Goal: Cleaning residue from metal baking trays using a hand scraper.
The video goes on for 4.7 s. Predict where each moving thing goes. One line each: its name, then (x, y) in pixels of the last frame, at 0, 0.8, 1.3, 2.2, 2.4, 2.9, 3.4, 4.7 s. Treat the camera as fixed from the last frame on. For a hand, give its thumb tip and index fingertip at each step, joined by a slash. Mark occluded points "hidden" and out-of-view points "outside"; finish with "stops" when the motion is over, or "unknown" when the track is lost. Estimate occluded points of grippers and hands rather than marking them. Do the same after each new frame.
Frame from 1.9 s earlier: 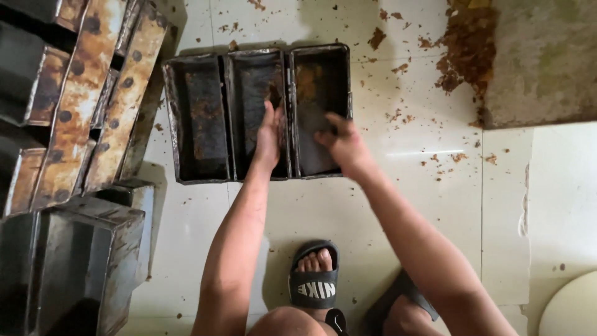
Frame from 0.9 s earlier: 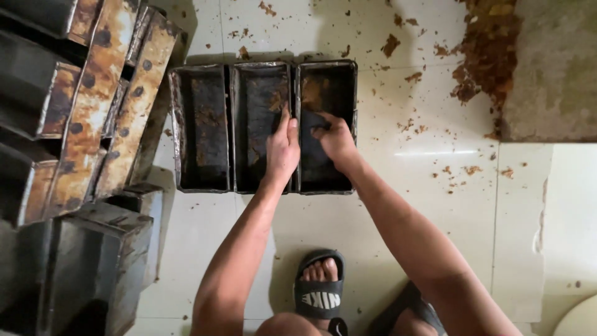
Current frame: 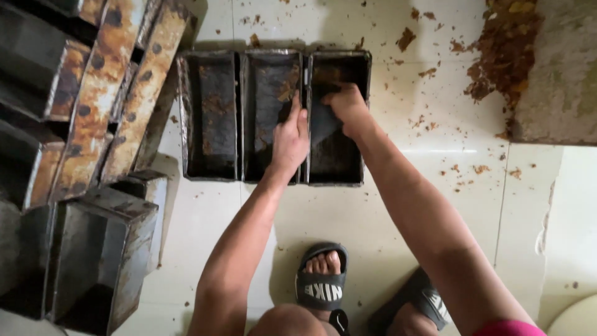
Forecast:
dark flat hand scraper: (323, 114) (322, 131) (322, 130) (315, 124) (323, 122) (324, 114) (322, 145) (341, 129)
left hand: (304, 115)/(301, 94) (304, 107)/(301, 99) (304, 109)/(302, 102) (300, 108)/(301, 109) (305, 113)/(311, 112) (305, 119)/(304, 110) stops
right hand: (315, 105)/(319, 89) (322, 135)/(323, 124) (323, 131)/(319, 122) (323, 131)/(319, 116) (319, 131)/(319, 110) (317, 118)/(321, 97) (319, 148)/(332, 124) (344, 140)/(350, 130)

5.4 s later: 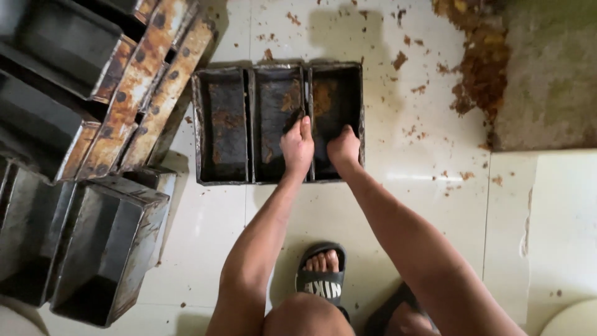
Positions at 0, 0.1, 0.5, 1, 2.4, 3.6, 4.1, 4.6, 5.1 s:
three-compartment metal loaf pan: (280, 122) (280, 127) (279, 126) (283, 134) (280, 147) (277, 148) (280, 147) (288, 143) (289, 130)
dark flat hand scraper: (337, 128) (338, 132) (343, 127) (337, 93) (313, 121) (328, 143) (325, 123) (328, 108) (398, 88)
left hand: (306, 118)/(308, 126) (305, 120)/(307, 124) (305, 120)/(304, 117) (312, 126)/(311, 134) (306, 138)/(295, 126) (305, 137)/(294, 125) (306, 142)/(294, 130) (312, 134)/(300, 123) (325, 119)/(323, 116)
right hand: (340, 140)/(340, 137) (340, 140)/(339, 136) (344, 141)/(343, 135) (339, 110)/(347, 97) (315, 116)/(319, 121) (335, 157)/(331, 146) (331, 139)/(333, 132) (334, 125)/(331, 113) (393, 97)/(402, 87)

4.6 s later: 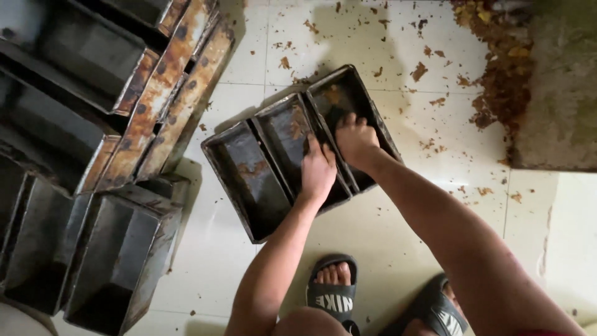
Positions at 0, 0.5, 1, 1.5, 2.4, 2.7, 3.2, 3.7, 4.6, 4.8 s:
three-compartment metal loaf pan: (300, 152) (302, 139) (396, 149) (439, 136) (429, 144) (428, 143) (422, 150) stops
dark flat hand scraper: (341, 117) (418, 102) (415, 128) (382, 148) (358, 139) (343, 135) (366, 154) (359, 141) (332, 137) (348, 142)
left hand: (325, 144)/(313, 131) (339, 128)/(338, 126) (377, 140)/(350, 132) (336, 121)/(322, 114) (332, 99)/(324, 97) (329, 106)/(332, 99) (321, 114)/(324, 109) (324, 121)/(315, 117) (321, 130)/(314, 132) (318, 129)/(316, 133)
right hand: (347, 134)/(344, 121) (413, 110)/(422, 100) (415, 136)/(425, 129) (379, 158)/(384, 156) (350, 147)/(351, 146) (346, 149)/(346, 139) (365, 168)/(369, 154) (362, 142)/(358, 144) (337, 141)/(333, 141) (347, 144)/(343, 140)

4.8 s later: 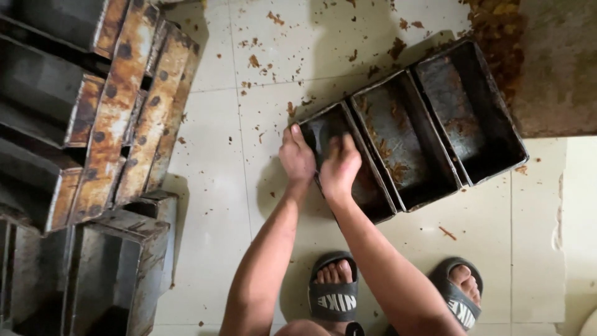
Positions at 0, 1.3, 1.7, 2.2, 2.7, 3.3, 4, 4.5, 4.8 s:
three-compartment metal loaf pan: (406, 138) (397, 129) (389, 128) (375, 143) (376, 144) (374, 138) stops
dark flat hand scraper: (328, 138) (309, 129) (327, 151) (304, 163) (302, 166) (305, 168) (297, 146) (296, 136) (296, 138)
left hand: (296, 128)/(297, 132) (313, 153)/(297, 141) (291, 149)/(282, 138) (282, 140)/(276, 130) (281, 138)/(277, 129) (281, 137)/(277, 127) (279, 148)/(273, 135) (283, 150)/(277, 140) (282, 145)/(273, 135)
right hand: (327, 141)/(323, 137) (313, 138)/(315, 134) (330, 167)/(337, 154) (308, 172)/(305, 161) (297, 169)/(293, 159) (302, 170)/(302, 155) (294, 150)/(294, 135) (286, 135)/(286, 118) (288, 139)/(287, 122)

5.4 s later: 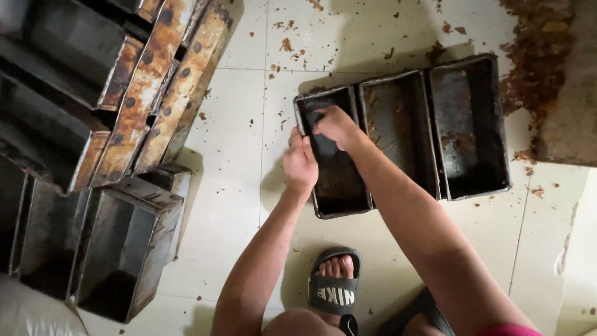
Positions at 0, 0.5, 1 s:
three-compartment metal loaf pan: (400, 138) (398, 138) (417, 118)
dark flat hand scraper: (321, 132) (316, 132) outside
left hand: (311, 141)/(301, 128) (307, 137)/(300, 128) (308, 171)/(309, 147)
right hand: (314, 135)/(312, 119) (313, 135)/(318, 115) outside

